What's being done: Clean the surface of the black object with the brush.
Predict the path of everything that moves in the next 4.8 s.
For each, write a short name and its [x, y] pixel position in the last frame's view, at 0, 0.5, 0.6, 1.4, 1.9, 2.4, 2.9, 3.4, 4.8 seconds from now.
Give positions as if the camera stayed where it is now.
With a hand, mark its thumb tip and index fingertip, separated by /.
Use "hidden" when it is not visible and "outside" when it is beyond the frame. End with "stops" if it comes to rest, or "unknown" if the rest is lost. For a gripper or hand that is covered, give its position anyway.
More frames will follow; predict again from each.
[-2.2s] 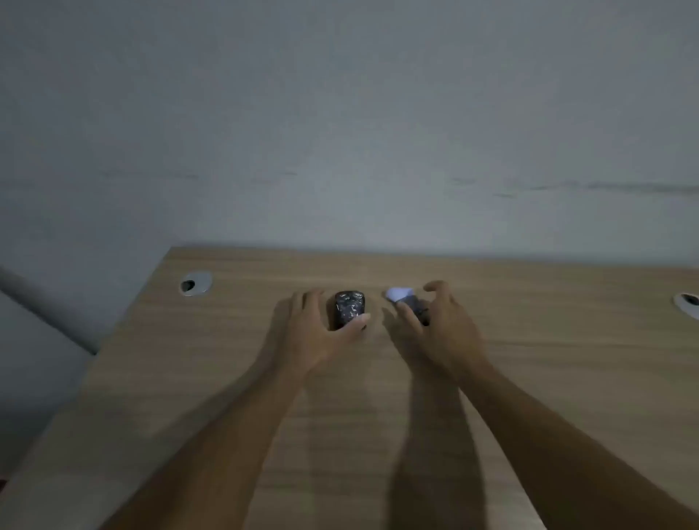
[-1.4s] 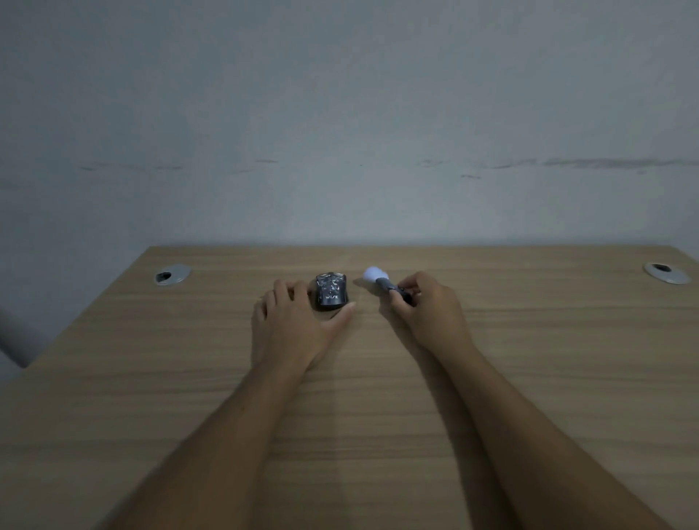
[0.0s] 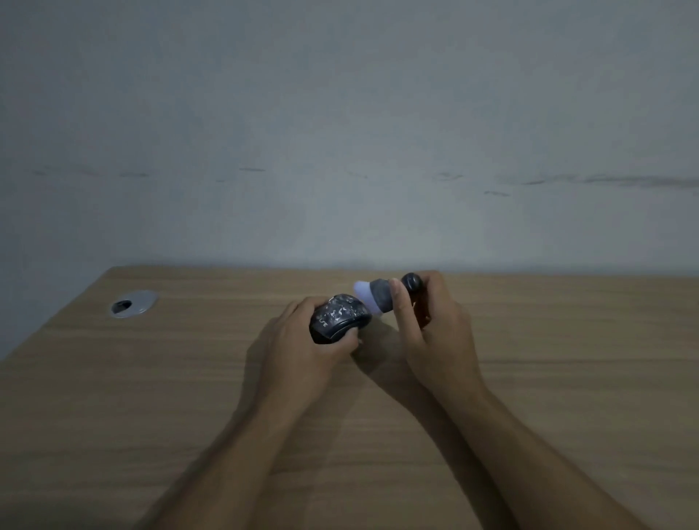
small brush with pale bristles and dark handle: [386, 293] [389, 306] [398, 296] [403, 293] [381, 307] [373, 312] [378, 309] [386, 304] [378, 305]
left hand: [353, 332]/[338, 307] [355, 332]/[343, 309] [358, 334]/[346, 309] [364, 342]/[351, 310] [359, 337]/[349, 315] [355, 333]/[344, 320] [355, 328]/[339, 316] [361, 336]/[345, 299] [351, 336]/[342, 293]
right hand: [398, 289]/[404, 298] [399, 294]/[407, 308] [411, 286]/[416, 300] [415, 286]/[420, 297] [398, 295]/[406, 307] [390, 303]/[396, 309] [392, 302]/[394, 302] stops

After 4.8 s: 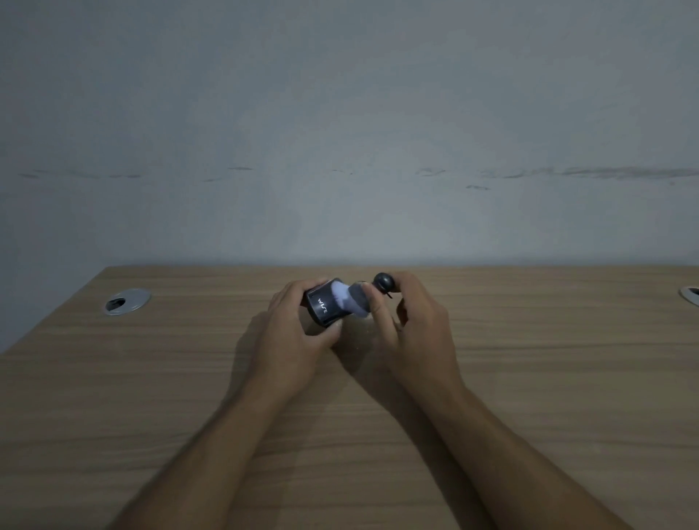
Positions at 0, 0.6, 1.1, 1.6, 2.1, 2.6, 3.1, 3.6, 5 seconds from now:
black computer mouse: [327, 302] [321, 299] [322, 299] [318, 299] [320, 295] [322, 302] [334, 311] [334, 308] [309, 293]
left hand: [337, 325]/[328, 284] [338, 320]/[324, 298] [335, 322]/[323, 299] [340, 315]/[322, 300] [341, 311]/[320, 271] [327, 325]/[324, 273] [329, 333]/[339, 288] [332, 330]/[336, 277] [329, 308]/[310, 285]
right hand: [373, 288]/[379, 286] [372, 299]/[371, 290] [369, 299]/[372, 294] [374, 296]/[381, 291] [379, 289]/[390, 288] [380, 286]/[388, 292] [385, 281]/[395, 293] [379, 286]/[388, 293] [369, 298]/[370, 297]

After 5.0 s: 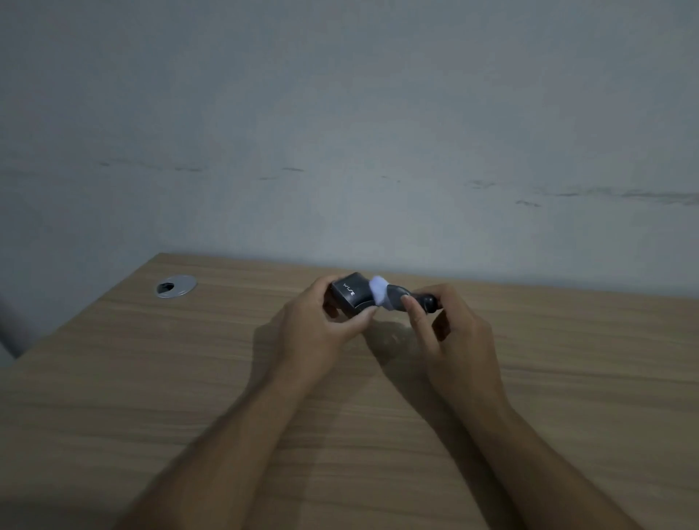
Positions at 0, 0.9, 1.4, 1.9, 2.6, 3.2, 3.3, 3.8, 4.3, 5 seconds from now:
small brush with pale bristles and dark handle: [401, 297] [392, 290] [369, 301] [379, 294] [376, 295] [374, 300] [372, 302] [400, 285] [397, 292] [394, 292]
right hand: [412, 304]/[414, 303] [404, 303]/[403, 281] [380, 315]/[380, 288] [387, 309]/[388, 282] [386, 312]/[384, 284] [382, 317]/[377, 290] [379, 321]/[373, 294] [411, 297]/[415, 279] [411, 297]/[412, 292] [406, 298]/[410, 296]

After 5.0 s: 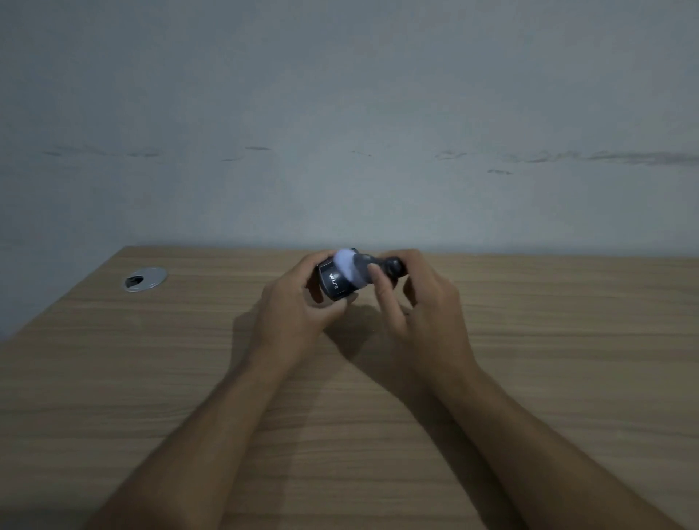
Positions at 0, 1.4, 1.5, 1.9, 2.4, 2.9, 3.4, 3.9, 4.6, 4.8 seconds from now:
black computer mouse: [340, 276] [343, 283] [343, 279] [341, 276] [352, 280] [339, 271] [326, 267] [331, 259] [341, 272] [358, 283]
small brush with pale bristles and dark handle: [368, 268] [368, 274] [365, 276] [384, 271] [396, 268] [391, 264] [368, 266] [358, 271] [379, 268] [401, 258]
left hand: [351, 299]/[338, 257] [326, 309]/[349, 252] [324, 305]/[345, 252] [337, 301]/[346, 247] [362, 304]/[352, 260] [341, 280]/[342, 267] [329, 262]/[338, 269] [326, 263]/[339, 272] [350, 292]/[338, 253] [359, 307]/[353, 260]
right hand: [380, 272]/[384, 270] [375, 277]/[379, 272] [373, 278]/[376, 273] [391, 270]/[393, 272] [407, 263]/[408, 275] [402, 266]/[402, 268] [381, 275]/[379, 266] [372, 282]/[368, 271] [390, 269]/[393, 273] [408, 264]/[407, 250]

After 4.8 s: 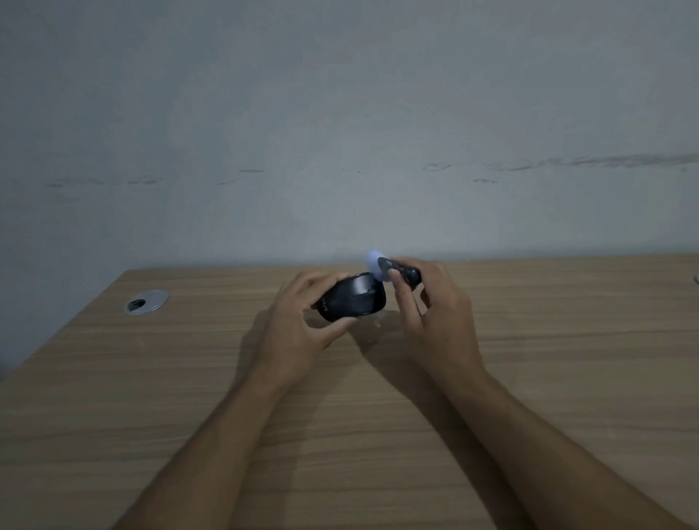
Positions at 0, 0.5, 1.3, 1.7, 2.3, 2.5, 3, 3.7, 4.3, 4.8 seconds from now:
black computer mouse: [352, 296] [335, 285] [332, 284] [338, 291] [331, 291] [333, 292] [334, 290] [345, 290] [349, 293] [351, 292]
small brush with pale bristles and dark handle: [392, 270] [381, 279] [383, 293] [371, 278] [351, 300] [358, 281] [352, 314] [376, 280] [397, 279] [397, 281]
left hand: [354, 320]/[347, 274] [342, 306]/[327, 265] [339, 304]/[328, 262] [341, 313]/[336, 271] [341, 311]/[335, 270] [334, 316]/[334, 275] [328, 317]/[333, 267] [343, 309]/[344, 264] [339, 314]/[351, 268] [360, 314]/[347, 274]
right hand: [399, 276]/[397, 263] [391, 278]/[388, 277] [390, 285]/[391, 299] [381, 285]/[376, 268] [364, 299]/[360, 289] [369, 291]/[366, 276] [355, 315]/[355, 306] [378, 283]/[380, 272] [406, 271]/[403, 279] [406, 273]/[404, 286]

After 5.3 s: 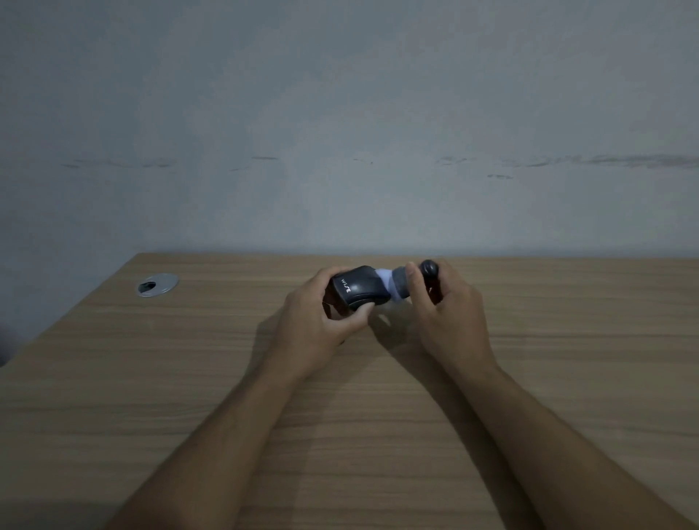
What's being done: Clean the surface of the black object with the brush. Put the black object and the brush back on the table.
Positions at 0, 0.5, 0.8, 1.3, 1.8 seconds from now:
black computer mouse: [359, 287] [345, 279] [357, 280] [359, 286] [332, 283]
small brush with pale bristles and dark handle: [405, 280] [373, 286] [400, 273] [405, 268] [406, 279]
left hand: [371, 307]/[361, 272] [358, 301]/[348, 268] [365, 299]/[352, 262] [358, 311]/[354, 267] [349, 300]/[324, 281]
right hand: [414, 269]/[415, 284] [382, 278]/[385, 292] [410, 268]/[408, 280] [416, 266]/[411, 275] [406, 290]/[404, 270]

